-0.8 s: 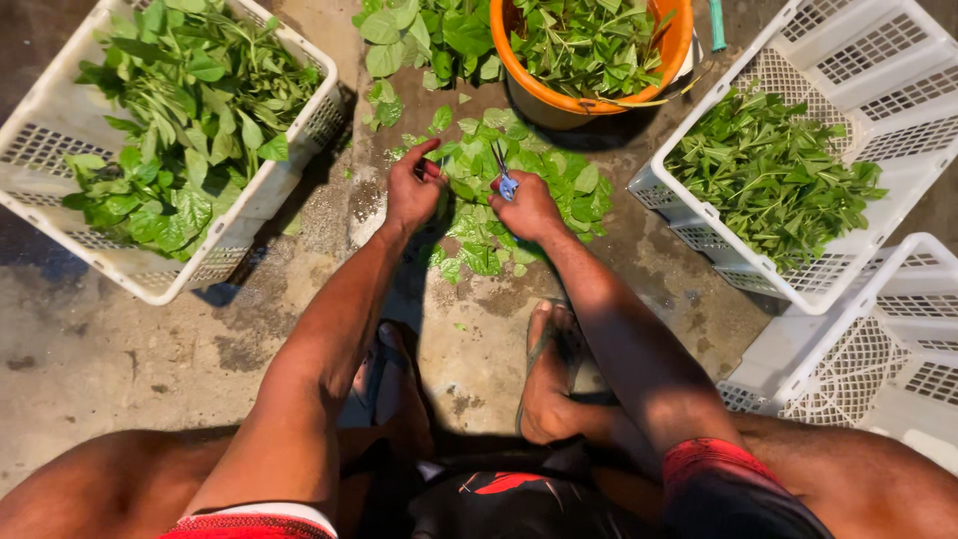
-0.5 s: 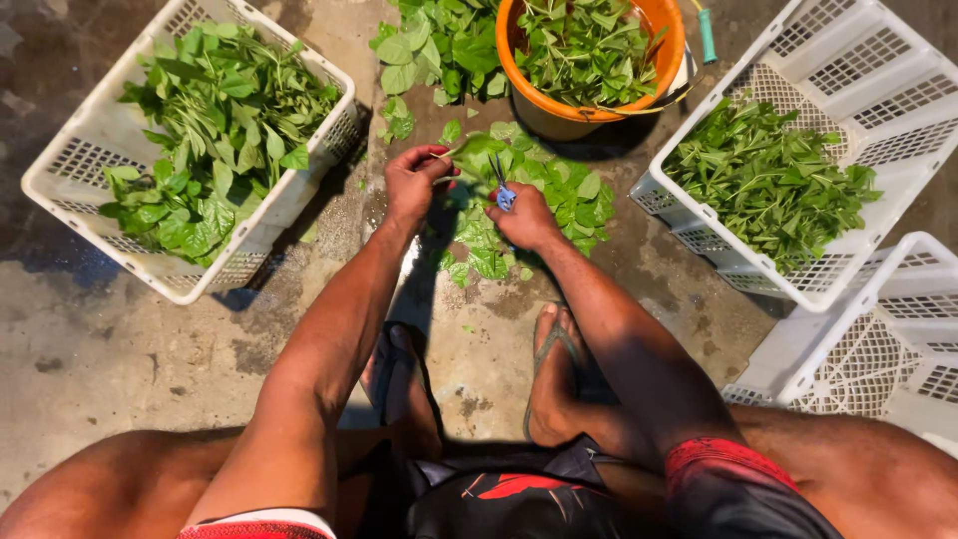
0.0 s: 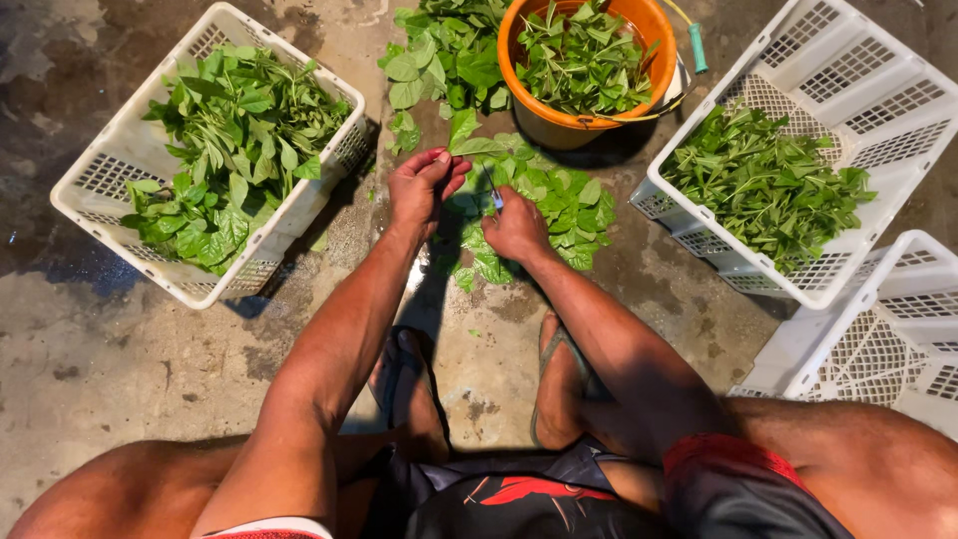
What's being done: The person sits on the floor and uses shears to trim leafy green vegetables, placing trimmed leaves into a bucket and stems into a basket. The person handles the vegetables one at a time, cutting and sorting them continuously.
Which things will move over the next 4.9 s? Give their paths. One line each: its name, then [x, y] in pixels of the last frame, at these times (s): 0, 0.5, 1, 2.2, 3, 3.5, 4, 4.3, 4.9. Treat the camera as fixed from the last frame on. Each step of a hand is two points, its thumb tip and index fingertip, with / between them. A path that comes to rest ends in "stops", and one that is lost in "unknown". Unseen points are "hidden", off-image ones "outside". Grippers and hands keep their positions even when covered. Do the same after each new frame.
blue-handled shears: [495, 198] [497, 187] [499, 190] [497, 227] [498, 206] [499, 207] [517, 199] [503, 225] [515, 221]
leafy green sprig: [470, 144] [480, 156] [480, 168] [471, 238] [471, 223] stops
left hand: [445, 156]/[447, 152] [460, 166]/[461, 163] [463, 177]/[467, 174] [461, 250]/[454, 244] [466, 232]/[470, 227] [462, 221]/[460, 223] [460, 216]/[460, 219] [461, 221]/[463, 221] [457, 224]/[458, 222]
right hand: [486, 221]/[499, 201] [489, 201]/[502, 182] [493, 217]/[500, 197] [489, 252]/[503, 244] [479, 226]/[479, 221] [478, 224]/[483, 223] [497, 216]/[497, 213] [501, 250]/[494, 233] [522, 248]/[515, 232]

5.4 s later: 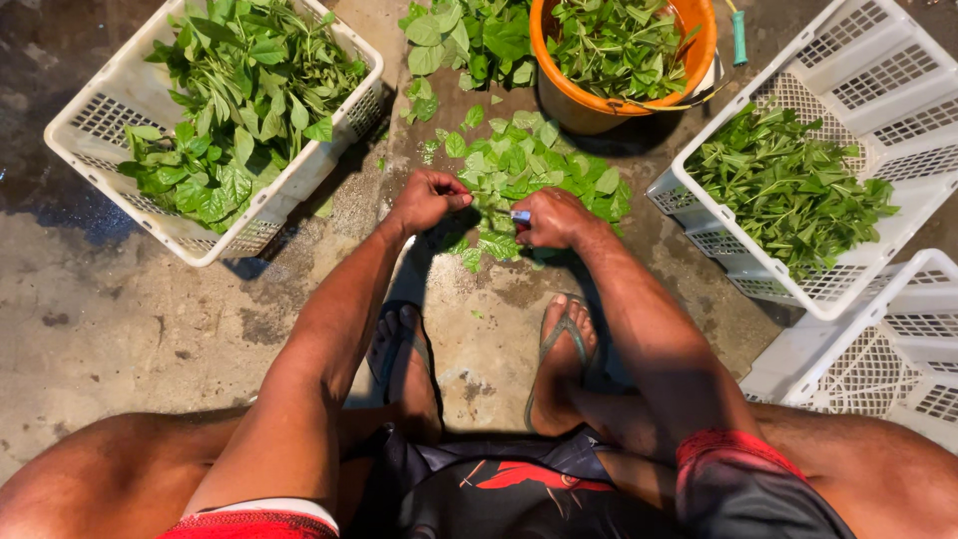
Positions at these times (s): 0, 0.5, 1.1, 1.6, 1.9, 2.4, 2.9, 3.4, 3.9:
blue-handled shears: [519, 216] [516, 198] [619, 122] [500, 223] [508, 226] [512, 182] [510, 183] [498, 210] [517, 168]
leafy green sprig: [485, 207] [490, 226] hidden hidden hidden hidden hidden hidden hidden
small leafy green sprig: hidden hidden hidden [463, 203] [448, 172] [468, 167] [472, 188] [473, 193] [484, 177]
left hand: [469, 200]/[469, 197] [476, 232]/[477, 226] [439, 220]/[439, 196] [441, 218]/[451, 203] [439, 164]/[435, 147] [450, 154]/[451, 154] [465, 173]/[465, 177] [469, 172]/[466, 169] [476, 172]/[472, 166]
right hand: [521, 242]/[525, 229] [504, 220]/[506, 217] [593, 117]/[624, 92] [495, 230]/[493, 217] [505, 237]/[504, 225] [511, 194]/[507, 168] [514, 185]/[515, 184] [513, 226]/[506, 213] [497, 185]/[497, 171]

